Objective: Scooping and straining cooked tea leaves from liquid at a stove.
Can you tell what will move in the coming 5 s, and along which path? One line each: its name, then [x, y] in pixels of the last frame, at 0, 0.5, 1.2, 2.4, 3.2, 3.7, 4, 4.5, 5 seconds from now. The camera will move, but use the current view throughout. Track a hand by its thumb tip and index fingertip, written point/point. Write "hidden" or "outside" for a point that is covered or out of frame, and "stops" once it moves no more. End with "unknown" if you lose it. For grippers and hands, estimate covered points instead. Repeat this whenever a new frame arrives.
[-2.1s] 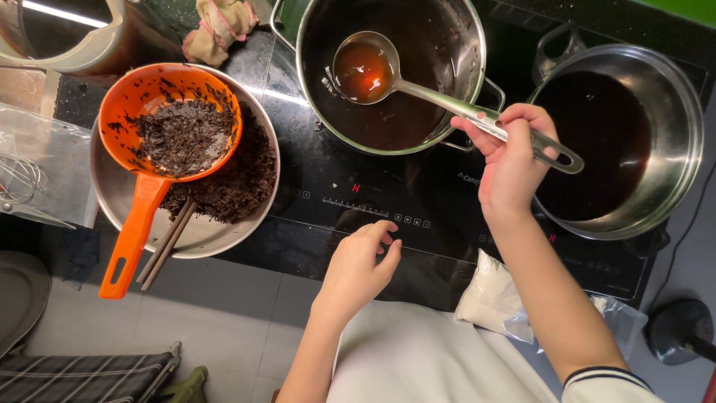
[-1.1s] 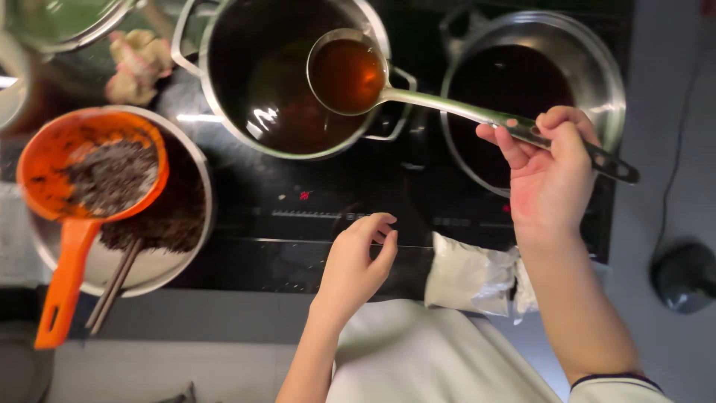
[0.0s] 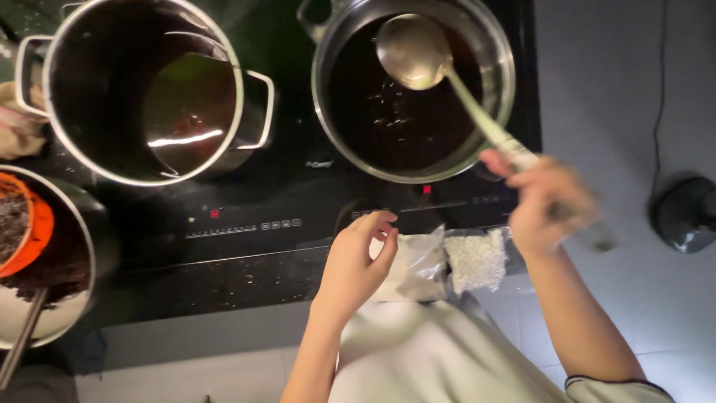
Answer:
steel ladle: [470, 104] [357, 90] [202, 111] [238, 113] [275, 128] [287, 117] [295, 109] [382, 117] [491, 131]
left hand: [398, 233]/[394, 219] [271, 247]/[270, 232] [217, 233]/[220, 222] [219, 227]/[222, 217] [217, 231]/[220, 219] [216, 235]/[219, 223] [226, 241]/[229, 228] [282, 242]/[284, 229] [380, 237]/[378, 222]
right hand: [524, 176]/[520, 186] [478, 139]/[476, 142] [244, 189]/[270, 174] [285, 112]/[289, 128] [349, 105]/[338, 105] [370, 100]/[364, 102] [390, 93]/[386, 97] [509, 127]/[506, 131] [595, 163]/[589, 160]

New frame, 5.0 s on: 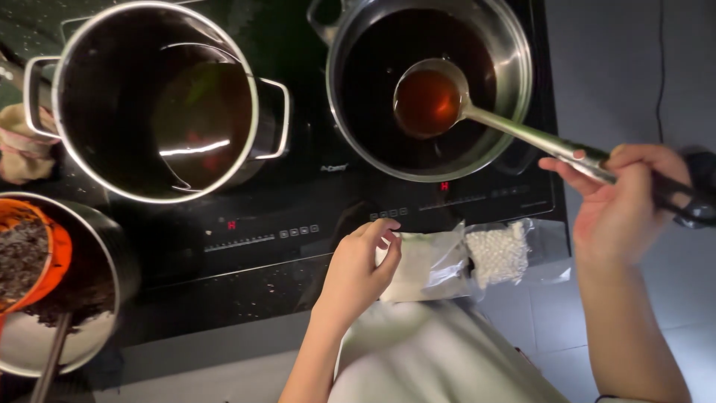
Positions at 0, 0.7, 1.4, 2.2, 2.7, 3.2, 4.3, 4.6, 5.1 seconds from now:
steel ladle: [512, 128] [511, 111] [276, 119] [276, 135] [280, 125] [296, 126] [494, 131] [497, 132] [463, 108]
left hand: [400, 242]/[397, 226] [387, 242]/[384, 228] [241, 249]/[245, 237] [233, 247]/[237, 236] [233, 248]/[237, 237] [237, 249]/[239, 237] [388, 245]/[386, 230] [405, 243]/[401, 229] [335, 246]/[334, 234]
right hand: [626, 159]/[620, 157] [635, 165]/[638, 161] [345, 129]/[340, 150] [350, 111]/[336, 119] [360, 109]/[350, 119] [383, 103]/[374, 105] [605, 171]/[600, 178] [563, 203]/[548, 210] [582, 170]/[585, 175]

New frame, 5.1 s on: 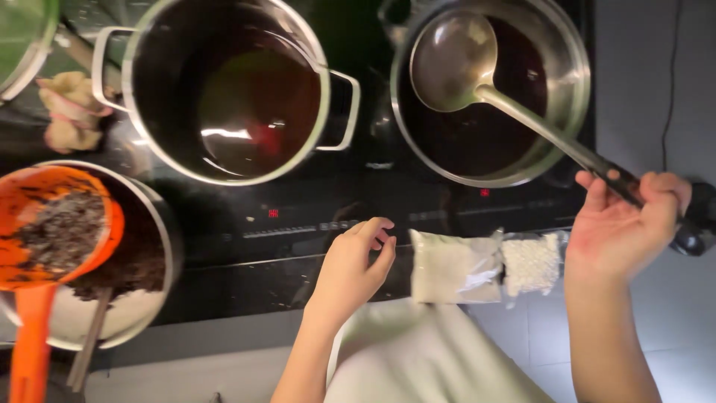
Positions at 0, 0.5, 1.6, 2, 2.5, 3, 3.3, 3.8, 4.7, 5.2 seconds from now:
steel ladle: [526, 116] [351, 104] [339, 118] [357, 111] [436, 107] [551, 129] [601, 143] [573, 121] [332, 108] [325, 122]
left hand: [395, 241]/[391, 228] [294, 241]/[295, 228] [281, 237]/[283, 226] [294, 238]/[295, 227] [358, 242]/[356, 228] [449, 243]/[445, 227] [469, 249]/[466, 232] [434, 249]/[428, 237] [276, 243]/[277, 229] [271, 244]/[272, 230]
right hand: [647, 188]/[650, 193] [446, 127]/[434, 140] [430, 95]/[420, 92] [462, 93]/[457, 94] [586, 109]/[582, 112] [702, 157]/[699, 159] [703, 186]/[691, 200] outside [399, 99]/[389, 120] [405, 90]/[392, 93]

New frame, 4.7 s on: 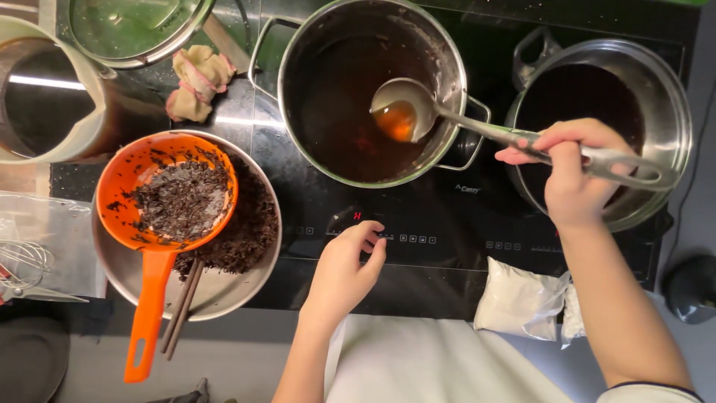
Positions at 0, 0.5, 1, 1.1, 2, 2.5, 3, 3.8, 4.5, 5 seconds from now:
steel ladle: [479, 128] [448, 137] [471, 125] [492, 123] [698, 200] outside [601, 138] [466, 125] [497, 105] [562, 105]
left hand: [384, 242]/[382, 229] [379, 242]/[377, 229] [391, 245]/[389, 230] [405, 246]/[402, 231] [557, 268]/[551, 253] [550, 272]/[544, 257] [466, 261]/[460, 247] [381, 250]/[378, 238] [412, 267]/[407, 252] [486, 313]/[476, 294]
right hand: [558, 136]/[540, 153] [546, 127]/[536, 127] [591, 130]/[589, 122] [625, 136]/[624, 133] outside outside outside [564, 107]/[555, 120] [652, 96]/[650, 96] outside

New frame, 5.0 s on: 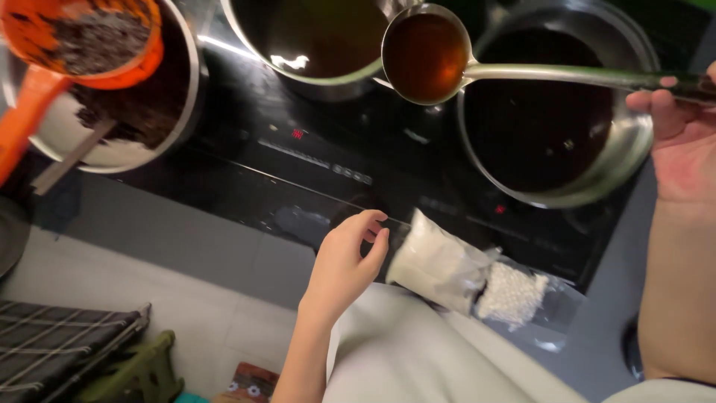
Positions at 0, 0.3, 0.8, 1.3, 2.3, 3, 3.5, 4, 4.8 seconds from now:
steel ladle: [531, 73] [569, 139] [619, 181] [562, 130] [409, 31] [386, 58] [423, 39] [550, 119] [534, 172]
left hand: [387, 233]/[384, 216] [428, 273]/[424, 255] [448, 283]/[442, 266] [398, 248]/[395, 231] [331, 179]/[331, 165] [311, 163]/[307, 145] [319, 170]/[317, 153] [375, 191]/[375, 175] [413, 197]/[414, 181]
right hand: outside/[702, 105] outside [684, 264]/[660, 257] [708, 190]/[702, 191] [487, 44]/[471, 56] [473, 47]/[464, 44] [552, 39]/[546, 30] [680, 172]/[684, 171] [608, 244]/[612, 246]

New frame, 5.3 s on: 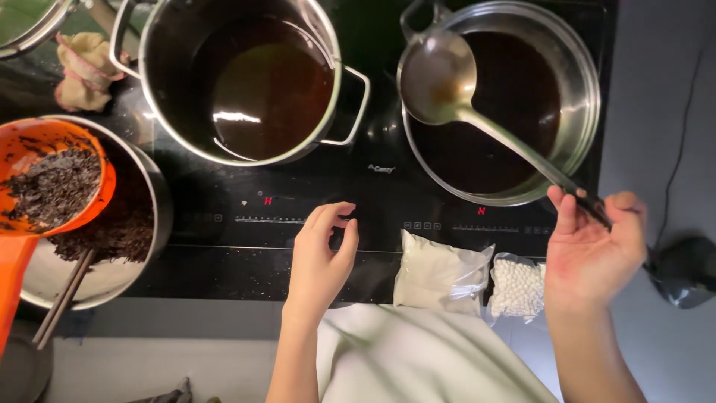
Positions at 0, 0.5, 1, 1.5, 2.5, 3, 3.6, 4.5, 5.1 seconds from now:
steel ladle: [503, 138] [330, 96] [325, 92] [319, 91] [332, 98] [302, 78] [360, 55] [357, 60] [348, 77]
left hand: [354, 222]/[352, 206] [300, 217]/[296, 202] [297, 211]/[292, 195] stops
right hand: [618, 204]/[619, 202] [411, 117]/[401, 124] [396, 106]/[385, 116] [374, 130]/[370, 135] [408, 99]/[398, 113] [357, 138]/[364, 129] [460, 29]/[449, 48] [440, 32]/[432, 53] [431, 42]/[419, 55]

